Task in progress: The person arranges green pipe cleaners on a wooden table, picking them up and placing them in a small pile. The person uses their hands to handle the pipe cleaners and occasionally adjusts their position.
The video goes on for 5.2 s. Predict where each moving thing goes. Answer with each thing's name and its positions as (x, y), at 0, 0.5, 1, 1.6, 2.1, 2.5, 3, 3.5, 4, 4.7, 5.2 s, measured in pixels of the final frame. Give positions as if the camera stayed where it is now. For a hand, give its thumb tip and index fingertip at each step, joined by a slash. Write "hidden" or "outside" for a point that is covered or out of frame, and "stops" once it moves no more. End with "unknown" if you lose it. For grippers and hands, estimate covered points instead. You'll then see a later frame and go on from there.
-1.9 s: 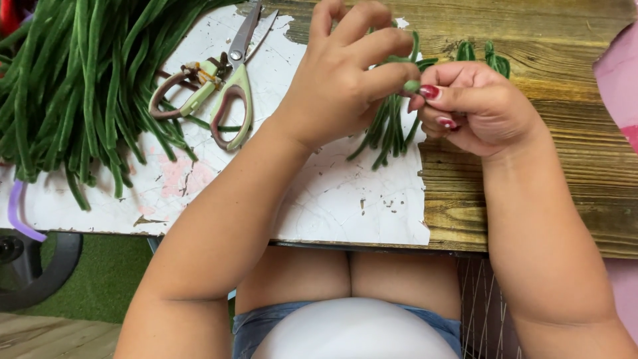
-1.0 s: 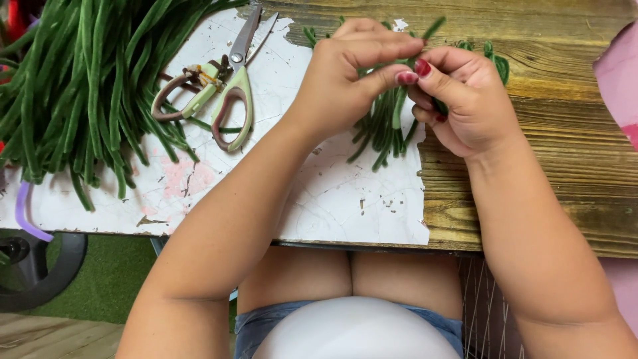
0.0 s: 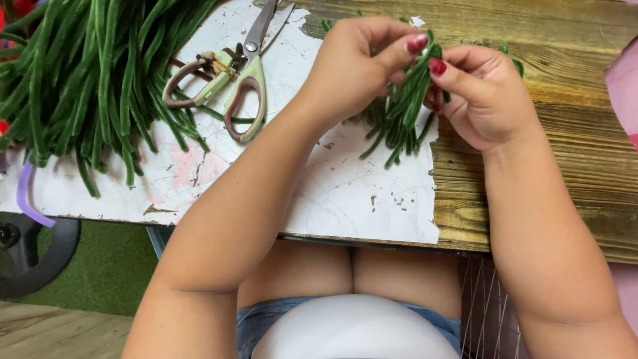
green pipe cleaner bunch (leaf): (419, 76) (425, 78) (423, 80) (423, 73) (423, 76) (415, 66) (420, 70) (412, 77) (425, 66) (439, 73) (455, 81)
left hand: (425, 39)/(427, 44) (423, 83)/(405, 96) (419, 83)/(405, 100) (413, 76)/(396, 94) (420, 86)/(388, 101) (401, 74)/(380, 86) (412, 80)/(385, 100) (382, 85)/(362, 96) (431, 83)/(406, 102) (435, 98)/(425, 124) (425, 107)/(404, 130)
right hand: (433, 71)/(434, 64) (430, 58)/(431, 67) (433, 60)/(433, 67) (434, 55)/(436, 70) (435, 61)/(435, 67) (430, 64)/(435, 73) (430, 70)/(435, 79) (421, 73)/(427, 82) (435, 59)/(435, 56) (467, 38)/(472, 54) (421, 72)/(438, 114)

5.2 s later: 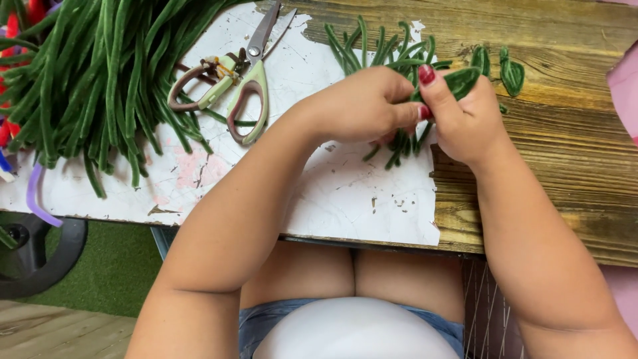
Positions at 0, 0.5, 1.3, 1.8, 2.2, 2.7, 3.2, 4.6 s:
green pipe cleaner bunch (leaf): (454, 85) (481, 69) (479, 61) (470, 63) (476, 64) (477, 73) (472, 72) (460, 73)
left hand: (425, 111)/(404, 133) (436, 85)/(441, 79) (418, 69)/(426, 67) (415, 71)/(415, 63) (446, 89)/(434, 54) (440, 65)/(423, 49) (419, 75)/(435, 65) (415, 79)/(408, 92)
right hand: (420, 76)/(438, 117) (457, 50)/(462, 91) (462, 46)/(471, 87) (461, 55)/(467, 95) (453, 48)/(458, 80) (454, 59)/(441, 97) (447, 60)/(440, 100) (434, 64)/(433, 109)

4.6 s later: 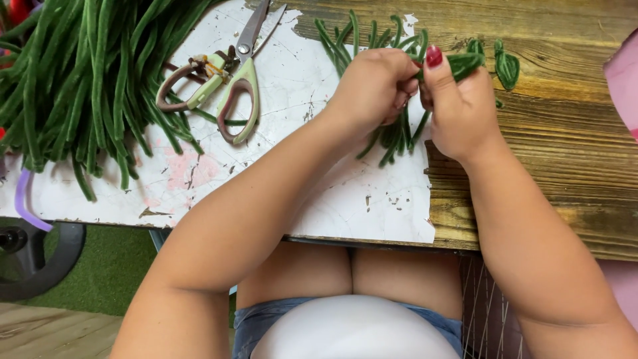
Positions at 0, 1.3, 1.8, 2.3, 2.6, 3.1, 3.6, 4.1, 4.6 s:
green pipe cleaner bunch (leaf): (457, 66) (501, 66) stops
green pipe cleaner bunch (leaf): hidden (406, 78) (414, 79) (424, 61) (431, 55) (449, 49) (431, 56) (390, 50) (409, 62)
left hand: (411, 73)/(404, 86) (401, 77)/(390, 87) (339, 43)/(333, 53) (418, 81)/(399, 85) (417, 87)/(393, 87) (402, 29)/(390, 41) (417, 78)/(398, 74) (387, 42)/(381, 60) (412, 55)/(382, 61)
right hand: (429, 57)/(429, 103) (409, 74)/(423, 44) (419, 72)/(428, 44) (432, 51)/(448, 17) (445, 39)/(462, 13) (455, 39)/(481, 12) (433, 58)/(458, 25) (510, 15)/(466, 54) (411, 65)/(402, 45)

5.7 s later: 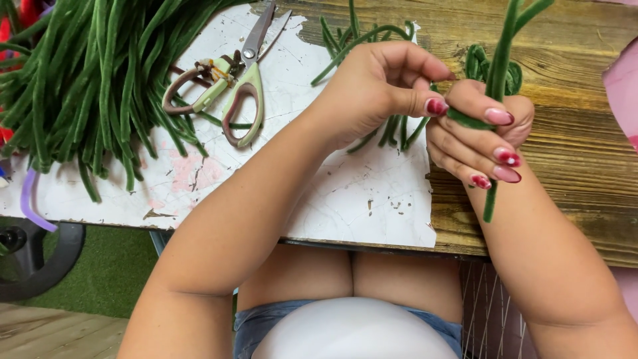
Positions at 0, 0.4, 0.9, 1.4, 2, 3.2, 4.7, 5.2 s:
green pipe cleaner bunch (leaf): (495, 90) (505, 95) (457, 65) (433, 74) (420, 91) (426, 96) (401, 92) (428, 78)
left hand: (441, 106)/(445, 77) (454, 103)/(443, 98) (410, 62)/(400, 50) (393, 89)/(403, 46) (392, 49)/(382, 23) (424, 67)/(398, 78) (386, 68)/(376, 94) (422, 70)/(426, 40)
right hand: (497, 128)/(510, 115) (513, 120)/(519, 109) (455, 78)/(450, 59) (430, 87)/(416, 55) (421, 94)/(407, 56) (426, 93)/(417, 97) (411, 94)/(403, 100) (426, 71)/(422, 77)

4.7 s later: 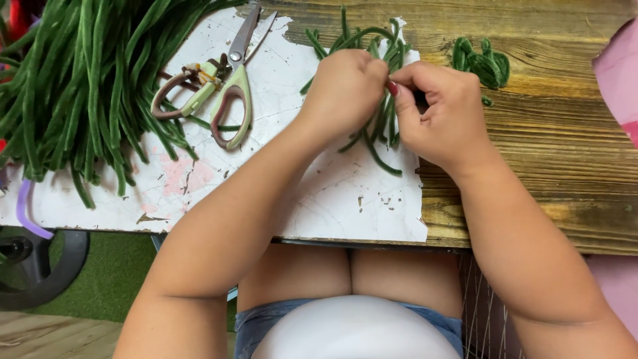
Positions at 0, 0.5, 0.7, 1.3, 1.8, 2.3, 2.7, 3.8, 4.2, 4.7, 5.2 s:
green pipe cleaner bunch (leaf): (391, 88) (415, 72) (419, 78) (397, 78) (410, 76) (408, 79) (401, 83) (403, 81) (405, 80) (400, 85) (411, 90)
left hand: (376, 64)/(366, 90) (408, 64)/(411, 35) (407, 69)/(416, 43) (385, 31)/(395, 43) (416, 73)/(414, 51) (408, 90)/(392, 92) (378, 92)/(379, 102) (407, 86)/(403, 108) (417, 97)/(399, 114) (407, 99)/(397, 120) (418, 106)/(394, 127)
right hand: (401, 89)/(393, 96) (414, 65)/(410, 72) (408, 68)/(407, 76) (428, 90)/(389, 54) (420, 61)/(428, 55) (411, 56)/(419, 67) (405, 71)/(408, 79) (412, 58)/(424, 63) (413, 59)/(425, 61) (415, 61)/(429, 65) (438, 62)/(443, 67)

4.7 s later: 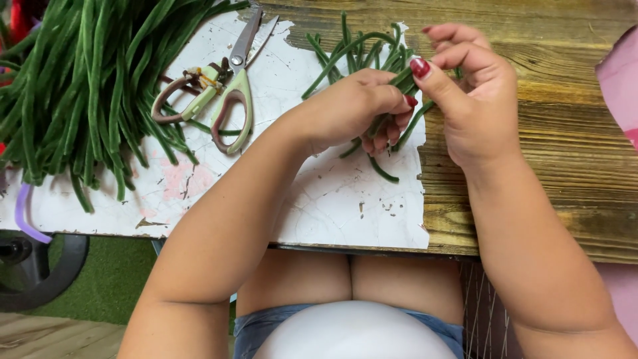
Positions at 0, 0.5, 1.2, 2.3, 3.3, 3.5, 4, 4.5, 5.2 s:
green pipe cleaner bunch (leaf): (401, 90) (411, 95) (425, 94) (461, 65) (450, 62) (454, 66) (458, 67) (459, 67) (449, 67)
left hand: (408, 104)/(397, 125) (418, 111)/(394, 132) (415, 127)/(393, 149) (411, 95)/(408, 97) (420, 80)/(414, 95) (429, 81)/(420, 95) (423, 69)/(409, 34) (413, 66)/(425, 64) (409, 91)/(399, 100)
right hand: (415, 66)/(429, 70) (438, 68)/(443, 72) (402, 85)/(405, 125) (443, 47)/(451, 86) (455, 41)/(446, 93) (451, 42)/(441, 86) (437, 46)/(437, 96) (438, 49)/(436, 101) (426, 53)/(439, 101)

